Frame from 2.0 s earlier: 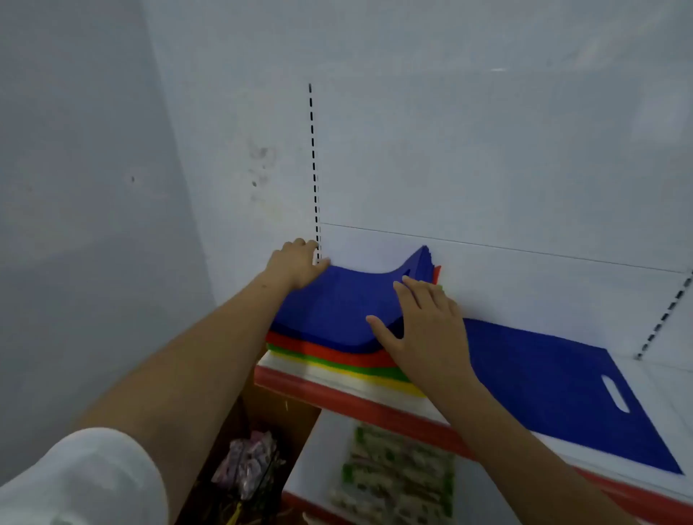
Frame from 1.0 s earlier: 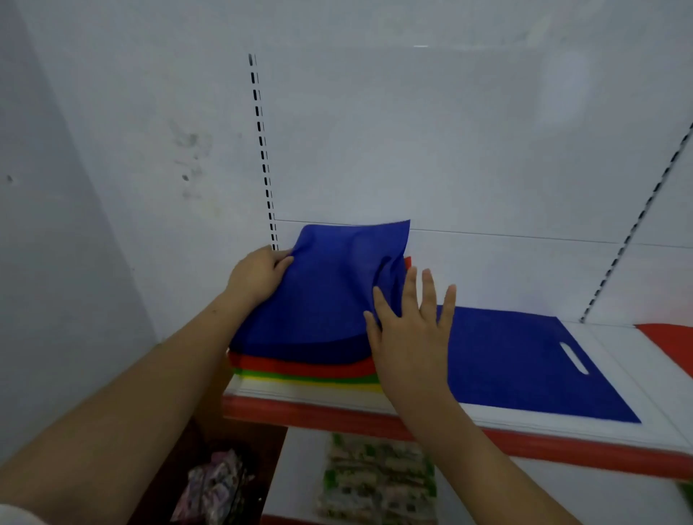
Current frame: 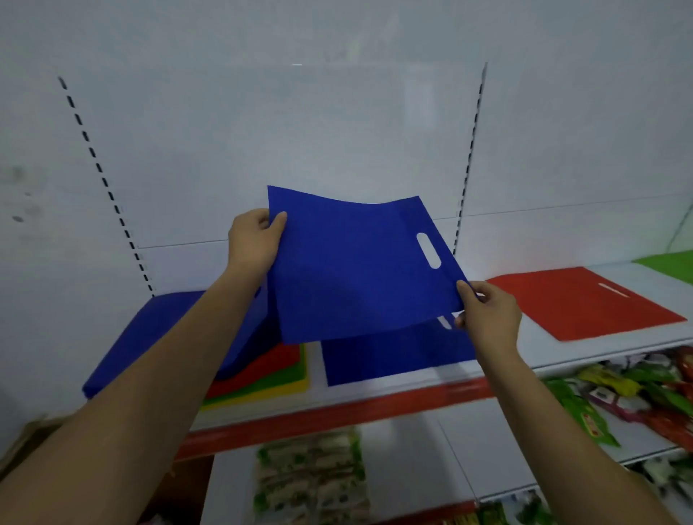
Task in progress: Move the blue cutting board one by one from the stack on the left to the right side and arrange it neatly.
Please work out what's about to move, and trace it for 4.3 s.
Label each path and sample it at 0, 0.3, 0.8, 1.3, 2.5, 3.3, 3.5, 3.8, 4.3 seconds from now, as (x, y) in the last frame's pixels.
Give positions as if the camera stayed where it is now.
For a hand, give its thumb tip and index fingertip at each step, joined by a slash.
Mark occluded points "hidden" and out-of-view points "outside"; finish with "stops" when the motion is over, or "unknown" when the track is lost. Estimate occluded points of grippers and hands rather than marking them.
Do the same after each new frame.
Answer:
blue flat bag with handle slot: (357, 268) (412, 307) (404, 330) (387, 341) (387, 341) (387, 341) (387, 341) (387, 341) hidden
blue flat bag with handle slot: (168, 330) (168, 330) (168, 330) (168, 330) (210, 323) (293, 252) (361, 260) (400, 309) (395, 332)
left hand: (281, 211)/(282, 229) (338, 266)/(337, 278) (347, 316)/(328, 309) (361, 277)/(346, 261) (172, 314)/(166, 314) (232, 230)/(237, 216) (297, 229)/(304, 222) (338, 284)/(341, 269) (340, 325)/(329, 317)
right hand: (465, 281)/(457, 288) (489, 313)/(478, 315) (463, 337)/(461, 325) (439, 316)/(444, 299) (252, 344)/(270, 311) (364, 260)/(366, 244) (443, 277)/(437, 265) (475, 325)/(475, 306) (470, 342)/(466, 339)

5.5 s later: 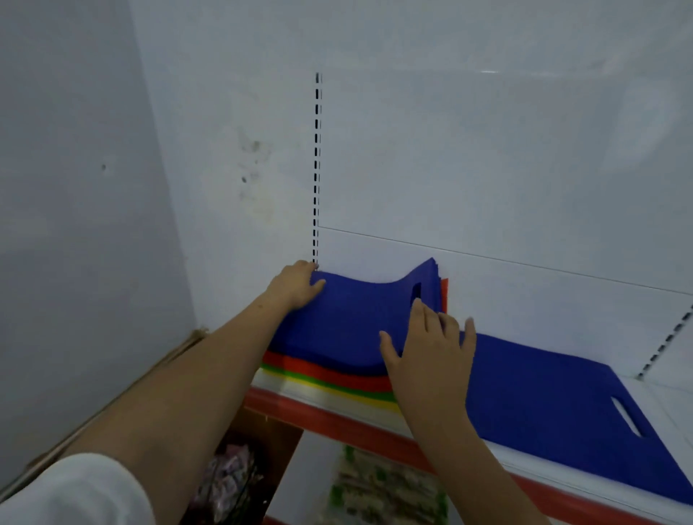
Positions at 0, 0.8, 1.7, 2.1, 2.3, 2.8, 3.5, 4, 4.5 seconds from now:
blue flat bag with handle slot: (352, 317) (355, 295) (603, 354) (564, 412) stops
blue flat bag with handle slot: hidden hidden (355, 321) (355, 321) (355, 321) (355, 321) (355, 321) (358, 317) (368, 288)
left hand: (322, 279)/(313, 266) (330, 257)/(331, 268) (511, 279)/(501, 253) (479, 354)/(471, 341) (495, 366)/(468, 352) (530, 342)/(512, 322) (333, 271)/(323, 262) (316, 292)/(312, 301) (323, 252)/(330, 256)
right hand: (386, 336)/(421, 308) (414, 319)/(428, 295) outside (691, 481)/outside (681, 472)/(677, 463) (662, 423)/(674, 411) (401, 313)/(425, 289) (410, 350)/(426, 335) (430, 315)/(432, 301)

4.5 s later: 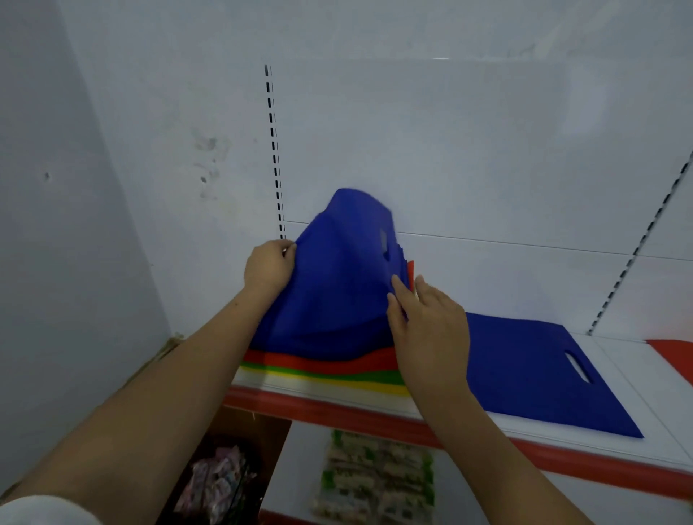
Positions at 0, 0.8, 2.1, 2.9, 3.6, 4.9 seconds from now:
blue flat bag with handle slot: (334, 276) (550, 317) (522, 367) (522, 367) (522, 367) hidden
blue flat bag with handle slot: hidden (401, 316) (401, 316) (325, 306) (480, 239) (521, 376)
left hand: (290, 245)/(297, 249) (454, 261)/(472, 252) (421, 205)/(420, 193) (293, 286)/(295, 298) (401, 219)/(400, 195) (470, 318)/(460, 314)
right hand: (393, 296)/(395, 283) (654, 372)/(660, 350) (464, 295)/(470, 276) (376, 322)/(386, 298) (571, 284)/(558, 270) (620, 385)/(623, 376)

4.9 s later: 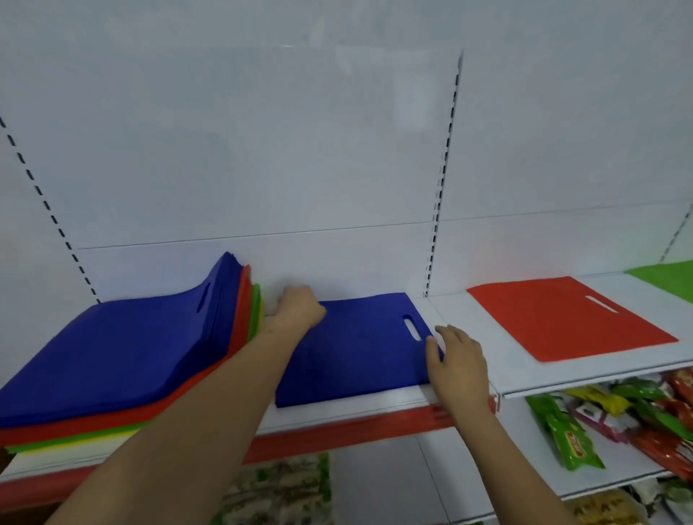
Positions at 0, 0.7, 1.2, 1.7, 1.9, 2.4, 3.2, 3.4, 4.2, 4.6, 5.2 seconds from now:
blue flat bag with handle slot: (125, 352) (125, 352) (116, 345) (130, 279) (225, 268) (356, 326) (328, 355) stops
blue flat bag with handle slot: hidden hidden hidden hidden (102, 358) (102, 358) (102, 358) (102, 358) (134, 343) (107, 321) (314, 297)
left hand: (313, 310)/(307, 307) (103, 305)/(95, 292) (94, 332)/(94, 348) (120, 247)/(132, 263) (168, 251)/(186, 240) (284, 294)/(296, 291) (324, 276)/(315, 265) (286, 218)/(295, 212) (113, 324)/(104, 330) (93, 275)/(103, 281) (274, 264)/(262, 237)
right hand: (431, 338)/(436, 328) (147, 343)/(191, 300) (175, 356)/(195, 320) (234, 292)/(223, 264) (331, 298)/(314, 282) (442, 355)/(443, 340) (406, 328)/(416, 312) (323, 305)/(332, 280) (195, 357)/(217, 324) (169, 326)/(185, 293) (383, 332)/(387, 308)

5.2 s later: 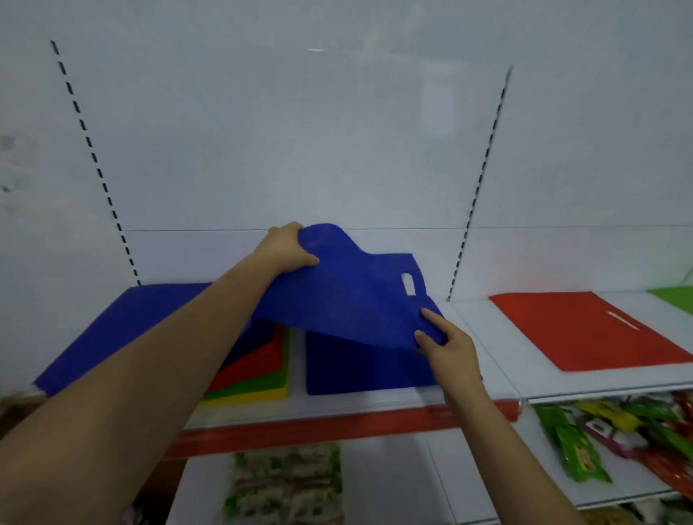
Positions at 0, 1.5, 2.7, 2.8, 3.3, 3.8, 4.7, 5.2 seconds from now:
blue flat bag with handle slot: (352, 292) (405, 341) (405, 341) (405, 341) (405, 341) hidden hidden hidden
blue flat bag with handle slot: (146, 323) (146, 323) (181, 302) (195, 283) (351, 306) (383, 344) (380, 353) (380, 353)
left hand: (316, 258)/(304, 232) (285, 207)/(291, 200) (146, 262)/(136, 270) (155, 245)/(148, 249) (283, 236)/(278, 209) (316, 319)/(319, 318) (352, 240)/(342, 229) (159, 285)/(152, 282)
right hand: (418, 331)/(422, 308) (335, 296)/(352, 263) (257, 300)/(265, 278) (275, 290)/(282, 263) (427, 313)/(419, 289) (443, 364)/(448, 346) (399, 307)/(417, 285) (223, 326)/(257, 297)

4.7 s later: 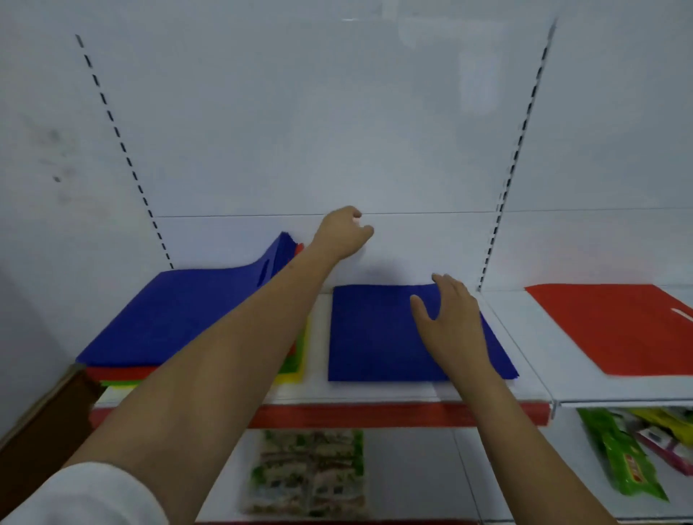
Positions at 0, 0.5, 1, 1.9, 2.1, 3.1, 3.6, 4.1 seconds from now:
blue flat bag with handle slot: (184, 308) (184, 308) (189, 309) (396, 296) (409, 334) (399, 332) stops
left hand: (367, 226)/(358, 213) (183, 269)/(178, 266) (163, 289)/(173, 287) (322, 241)/(343, 229) (343, 284)/(350, 267) (373, 236)/(374, 223) (169, 265)/(182, 259) (162, 289)/(171, 299)
right hand: (413, 297)/(435, 273) (233, 311)/(268, 283) (253, 332)/(264, 309) (485, 334)/(489, 312) (495, 356)/(504, 338) (420, 300)/(440, 285) (241, 312)/(268, 285) (260, 327)/(268, 304)

